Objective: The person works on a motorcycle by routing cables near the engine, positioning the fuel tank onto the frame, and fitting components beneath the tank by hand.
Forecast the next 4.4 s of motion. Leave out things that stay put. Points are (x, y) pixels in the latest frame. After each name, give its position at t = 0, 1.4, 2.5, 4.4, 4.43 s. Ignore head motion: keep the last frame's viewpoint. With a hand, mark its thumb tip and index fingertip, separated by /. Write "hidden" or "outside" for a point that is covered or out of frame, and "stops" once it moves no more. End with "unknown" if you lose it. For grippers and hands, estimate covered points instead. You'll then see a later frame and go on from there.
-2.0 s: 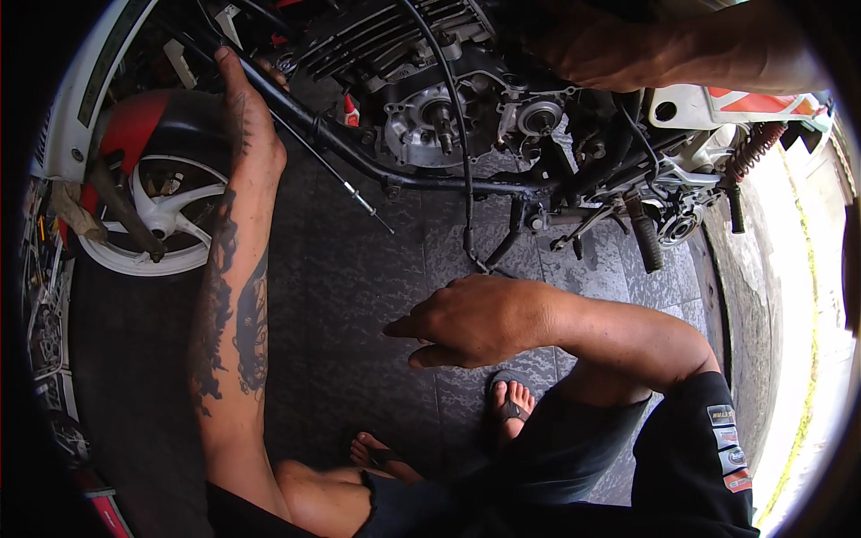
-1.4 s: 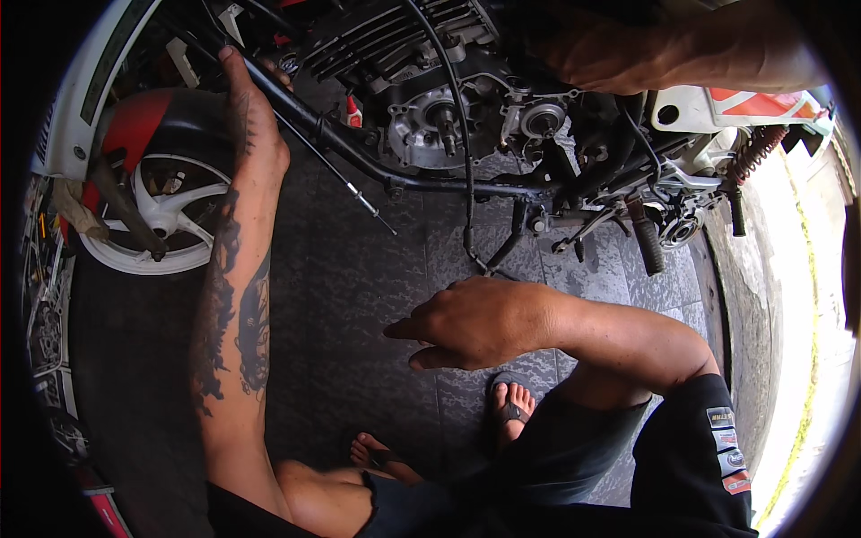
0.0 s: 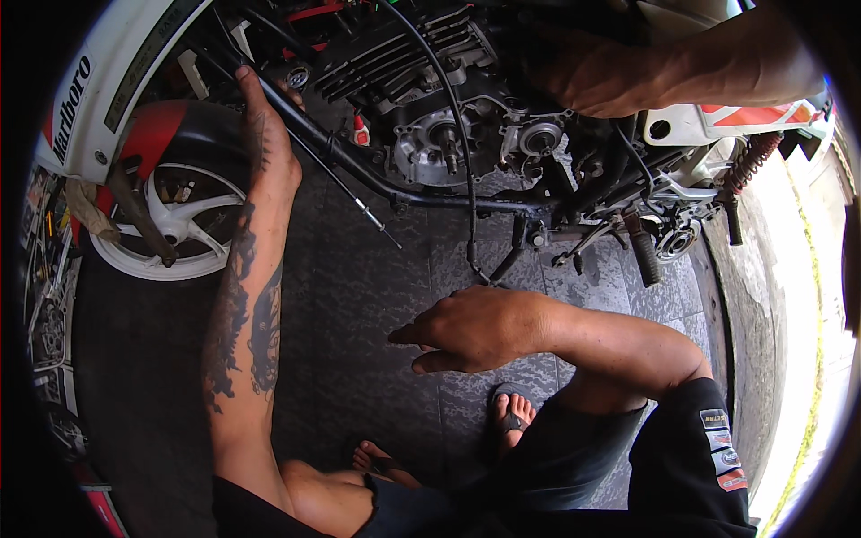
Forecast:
black cable with elbow end: (465, 148) (465, 148) (465, 148) (445, 60) (445, 56)
left hand: (243, 69)/(284, 86) (243, 68)/(284, 87) (245, 68)/(285, 85) (264, 41)/(276, 36) (273, 35)/(283, 30)

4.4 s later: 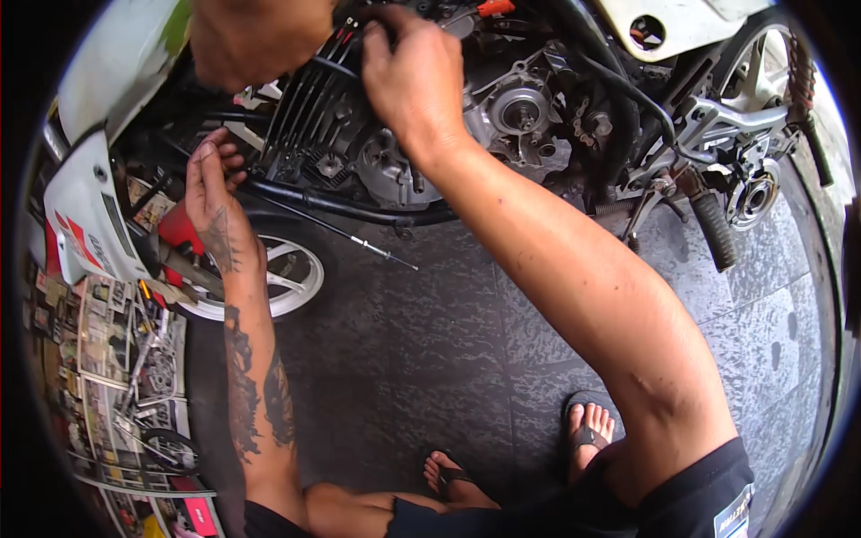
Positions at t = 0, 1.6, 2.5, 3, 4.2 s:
black cable with elbow end: (358, 77) (375, 106) (375, 106) (375, 106) (382, 31)
left hand: (206, 148)/(220, 132) (192, 136)/(218, 120) (246, 111)/(276, 101) (241, 94)/(273, 91) (263, 82)/(278, 49)
right hand: (379, 26)/(377, 17) (416, 45)/(410, 43) outside (513, 41)/(503, 30) (542, 98)/(553, 95)

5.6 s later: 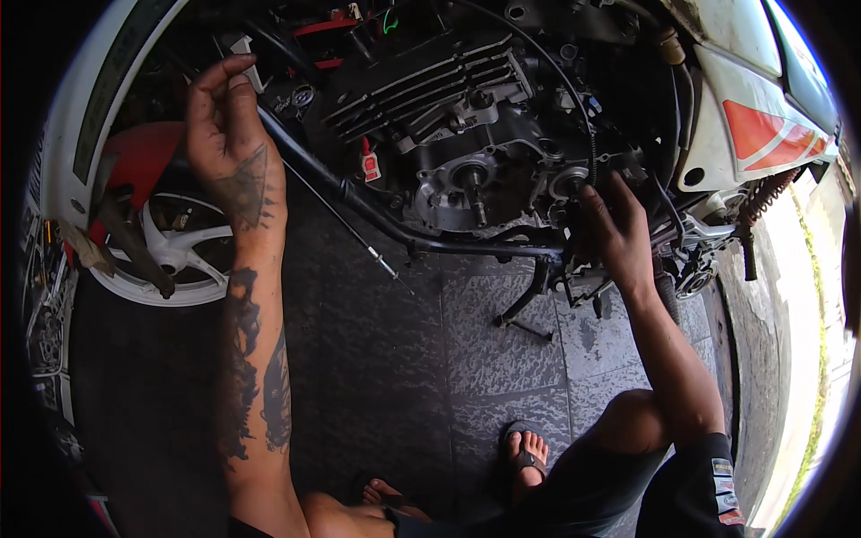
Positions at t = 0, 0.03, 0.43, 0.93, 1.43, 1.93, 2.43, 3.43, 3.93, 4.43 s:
black cable with elbow end: (589, 134) (588, 134) (577, 135) (590, 121) (599, 117) (596, 122) (571, 105) (590, 84) (504, 64) (373, 50)
left hand: (241, 74)/(246, 58) (245, 73)/(250, 58) (256, 82)/(259, 62) (254, 82)/(259, 64) (339, 13)/(361, 14) outside outside outside outside outside
right hand: (592, 186)/(590, 191) (583, 191)/(583, 196) (573, 190)/(574, 194) (593, 184)/(593, 193) (608, 178)/(605, 186) (604, 192)/(600, 194) (599, 183)/(590, 189) (638, 159)/(600, 162) (505, 71)/(474, 85) (435, 5)/(404, 11)

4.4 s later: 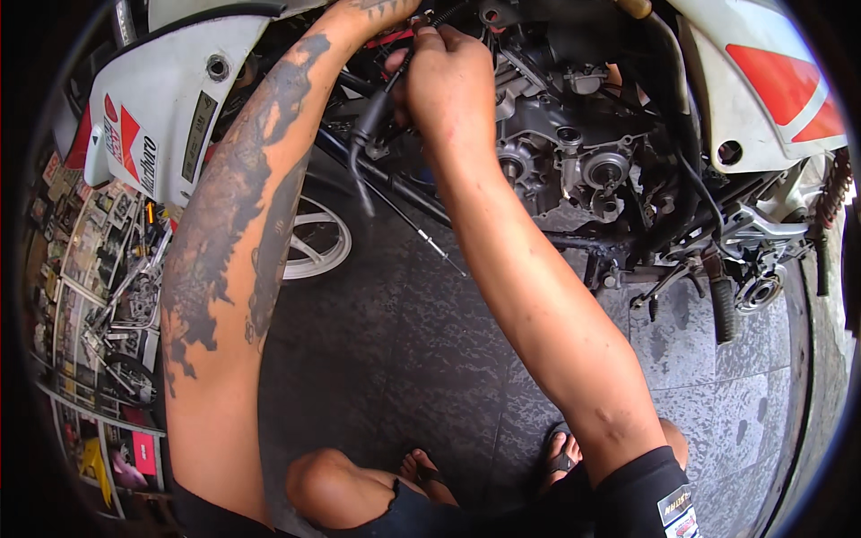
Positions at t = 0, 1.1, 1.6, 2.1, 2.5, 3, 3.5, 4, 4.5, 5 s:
black cable with elbow end: (401, 70) (389, 24) (394, 31) (400, 37) (409, 14) (401, 16) (407, 21) hidden hidden hidden
left hand: (409, 3)/outside (401, 29)/outside (402, 8)/outside (408, 6)/(398, 8) (417, 17)/(405, 8) (389, 10)/outside (393, 33)/(397, 17) (295, 93)/(312, 83) (280, 69)/(312, 54) (269, 122)/(283, 122)
right hand: (423, 29)/(407, 37) outside (400, 22)/(397, 3) outside (443, 7)/outside (466, 2)/(443, 2) (442, 16)/(445, 9) (498, 29)/(436, 59) (646, 52)/(639, 12) (489, 336)/(496, 327)

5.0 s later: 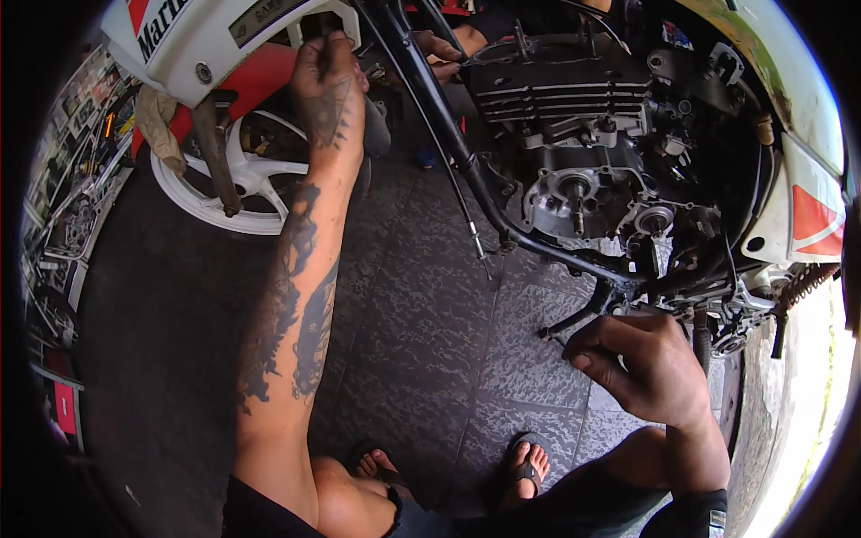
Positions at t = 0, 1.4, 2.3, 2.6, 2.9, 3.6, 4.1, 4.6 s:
left hand: (339, 29)/(352, 38) (419, 78)/(433, 99) (415, 76)/(426, 95) stops
right hand: (580, 359)/(582, 351) (552, 332)/(555, 327) (556, 339)/(558, 328) stops

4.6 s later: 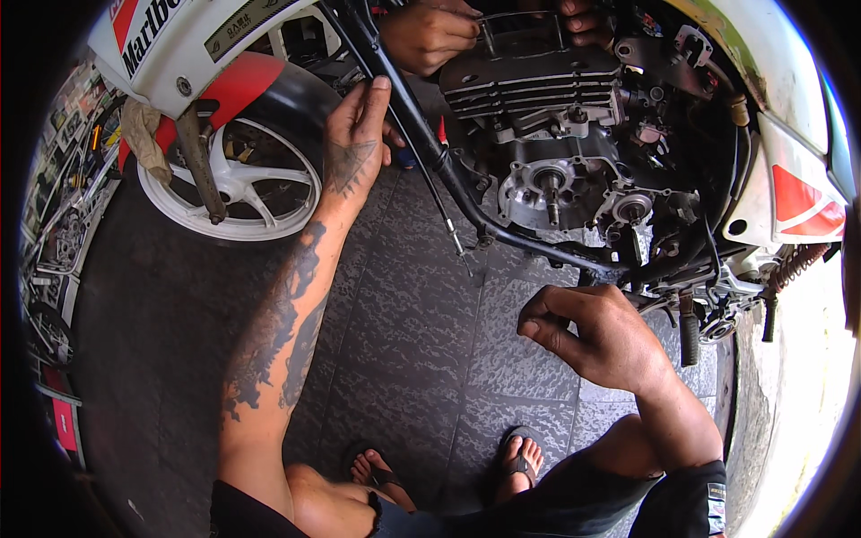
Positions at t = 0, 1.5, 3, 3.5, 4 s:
left hand: (386, 78)/(400, 91) (439, 49)/(439, 34) (353, 65)/(381, 68) (357, 62)/(383, 70) (462, 38)/(457, 9)
right hand: (530, 330)/(532, 320) (633, 100)/(626, 89) (649, 208)/(645, 197) (649, 205)/(644, 197) (625, 81)/(615, 63)

